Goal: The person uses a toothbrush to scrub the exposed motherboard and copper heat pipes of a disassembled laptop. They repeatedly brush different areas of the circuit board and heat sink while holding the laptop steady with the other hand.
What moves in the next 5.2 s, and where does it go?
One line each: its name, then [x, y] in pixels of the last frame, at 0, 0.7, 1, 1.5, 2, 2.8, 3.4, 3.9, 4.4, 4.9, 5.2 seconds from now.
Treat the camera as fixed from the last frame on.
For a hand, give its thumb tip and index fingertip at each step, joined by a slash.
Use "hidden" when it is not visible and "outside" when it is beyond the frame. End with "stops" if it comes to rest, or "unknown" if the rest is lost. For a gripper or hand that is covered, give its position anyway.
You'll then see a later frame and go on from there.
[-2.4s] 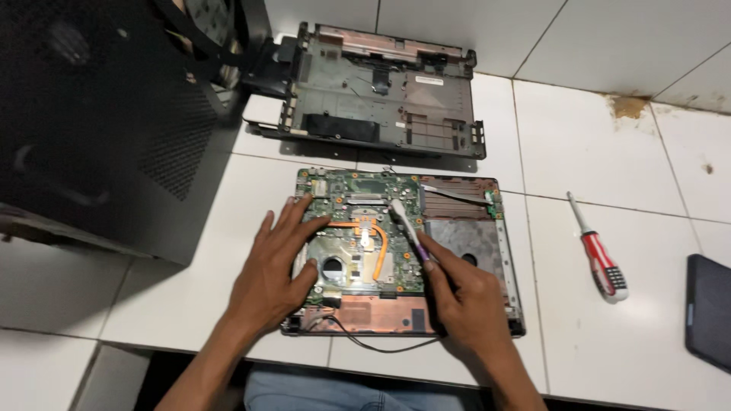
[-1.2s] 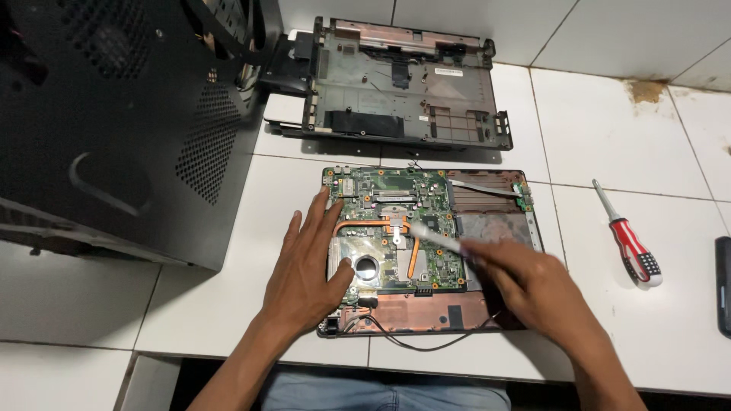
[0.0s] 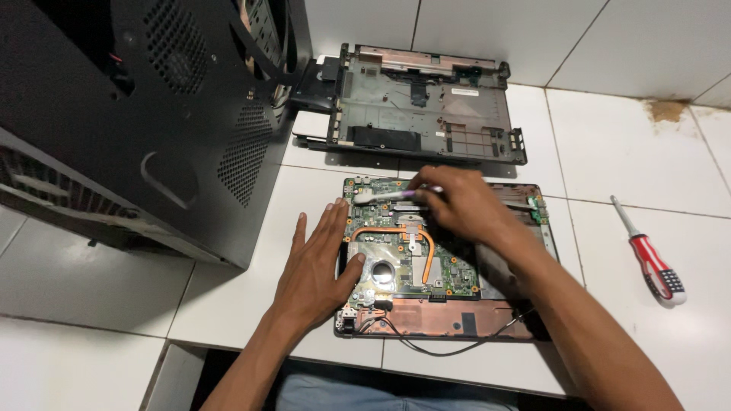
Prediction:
white and purple toothbrush: [400, 195] [455, 197] [457, 205] [437, 208] [453, 204] [448, 200] [461, 198] [461, 210] [464, 216] [459, 231] [455, 233]
left hand: [364, 254]/[348, 204] [362, 254]/[350, 204] [351, 226]/[350, 201] [359, 181]/[363, 174] [366, 187]/[366, 172] stops
right hand: [419, 200]/[413, 194] [480, 196]/[478, 191] [476, 202]/[472, 196] [452, 208]/[452, 202] [477, 199]/[480, 192] [471, 197]/[475, 198] [482, 200]/[486, 201] [478, 204]/[484, 204] [477, 190]/[496, 201] [470, 200]/[489, 211] [467, 205]/[483, 212]

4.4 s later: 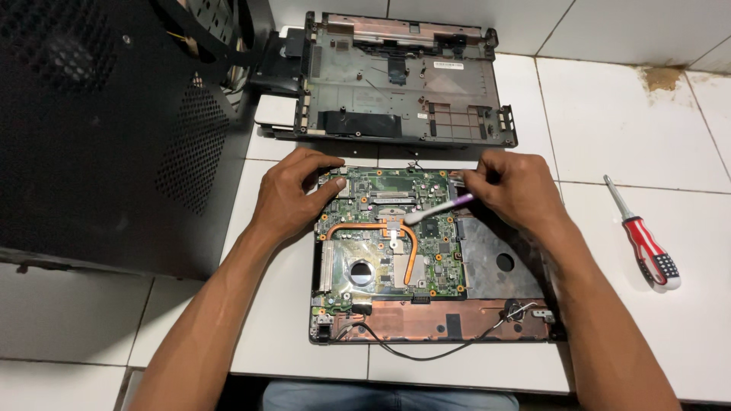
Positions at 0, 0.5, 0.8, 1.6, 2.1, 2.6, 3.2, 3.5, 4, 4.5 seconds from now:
white and purple toothbrush: [449, 204] [444, 222] [440, 224] [443, 195] [422, 205] [424, 225] [434, 207] [438, 199] [431, 215] [433, 214]
right hand: [462, 176]/[482, 187] [455, 187]/[475, 198] [452, 193]/[469, 200] [462, 167]/[484, 180] [440, 180]/[459, 193] [435, 194]/[456, 202] [454, 178]/[474, 190] [463, 171]/[481, 181] [445, 183]/[462, 194] [449, 179]/[467, 193]

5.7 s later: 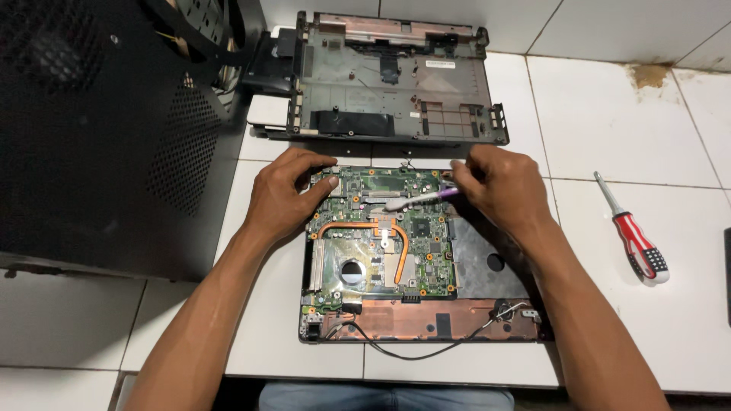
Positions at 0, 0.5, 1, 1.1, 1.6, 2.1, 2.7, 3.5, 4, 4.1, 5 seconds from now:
white and purple toothbrush: [432, 196] [419, 204] [418, 215] [425, 203] [419, 203] [428, 198] [426, 202] [448, 224] [433, 315] [438, 308] [440, 279]
left hand: [334, 179]/[333, 160] [334, 178]/[332, 160] [334, 178]/[333, 159] [334, 179]/[333, 160] [334, 177]/[333, 159] [334, 179]/[332, 160] [334, 178]/[333, 160] [332, 177]/[331, 162] [336, 217]/[328, 175] [341, 281]/[326, 216] [349, 314]/[331, 252]
right hand: [456, 168]/[476, 180] [438, 178]/[457, 189] [435, 181]/[451, 197] [443, 171]/[464, 186] [444, 176]/[462, 187] [449, 172]/[469, 181] [452, 172]/[472, 182] [495, 248]/[464, 214] [443, 361]/[444, 321] [451, 353]/[449, 319] [448, 315]/[449, 282]

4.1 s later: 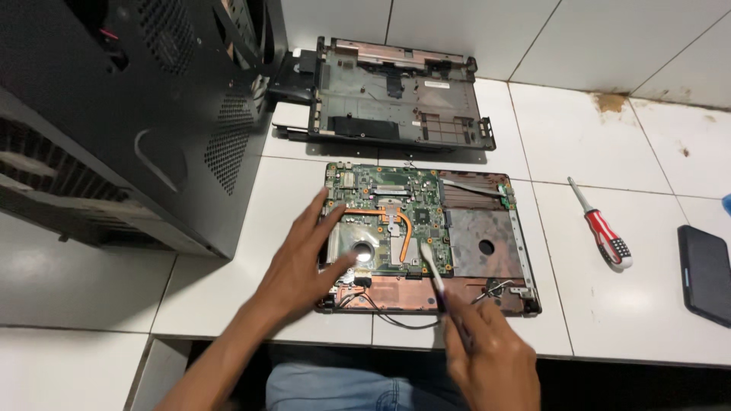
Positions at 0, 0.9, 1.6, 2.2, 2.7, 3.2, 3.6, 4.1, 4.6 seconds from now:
white and purple toothbrush: [437, 283] [439, 259] [432, 254] [447, 268] [432, 260] [429, 277] [452, 280] [437, 303] [426, 312]
left hand: [356, 256]/[343, 203] [360, 288]/[348, 232] stops
right hand: [448, 321]/[446, 292] [446, 288]/[446, 261] [442, 285]/[442, 258] [450, 296]/[453, 269] [433, 293]/[434, 266] [435, 310]/[433, 280] [459, 315]/[459, 285] [441, 338]/[446, 307] [431, 350]/[432, 322]

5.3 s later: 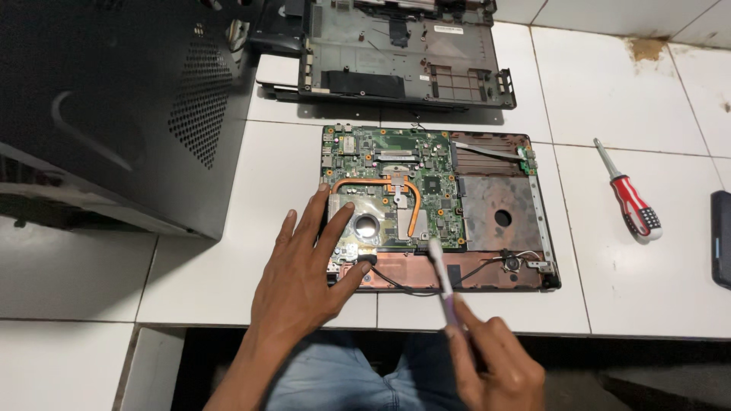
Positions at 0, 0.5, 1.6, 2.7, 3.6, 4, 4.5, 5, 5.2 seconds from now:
white and purple toothbrush: [447, 291] [400, 280] [373, 290] [381, 264] [381, 169] [393, 164] [407, 145] [373, 172] [369, 198]
left hand: [365, 263]/[350, 206] [369, 271]/[350, 205] [362, 272]/[337, 198] [381, 303]/[322, 194] [381, 302]/[319, 188] [382, 294]/[331, 192] [381, 295]/[332, 194] [382, 294]/[310, 185] [383, 294]/[313, 185]
right hand: [451, 328]/[455, 299] [411, 319]/[410, 286] [390, 329]/[382, 294] [439, 287]/[392, 258] [414, 170]/[392, 155] [418, 171]/[401, 153] [433, 158]/[420, 138] [406, 179]/[381, 164] [406, 194]/[376, 189]

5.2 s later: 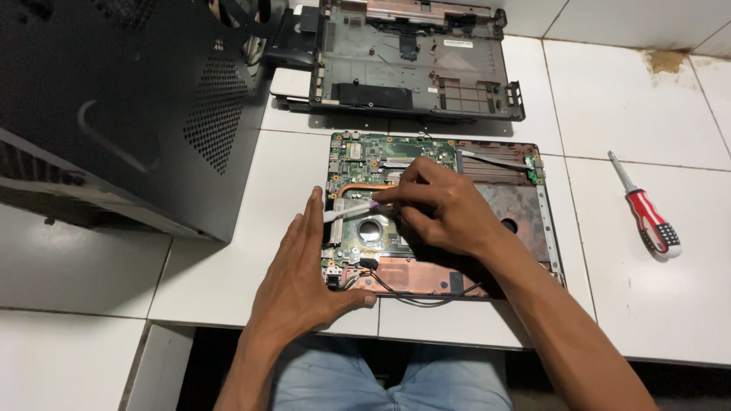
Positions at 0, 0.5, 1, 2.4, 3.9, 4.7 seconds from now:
white and purple toothbrush: [370, 207] [389, 191] [394, 187] [393, 194] [396, 204] [393, 183]
right hand: [407, 203]/[378, 198] [404, 192]/[407, 153] [417, 171]/[414, 175] [414, 181]/[390, 186] [411, 166]/[396, 194] [417, 162]/[399, 176]

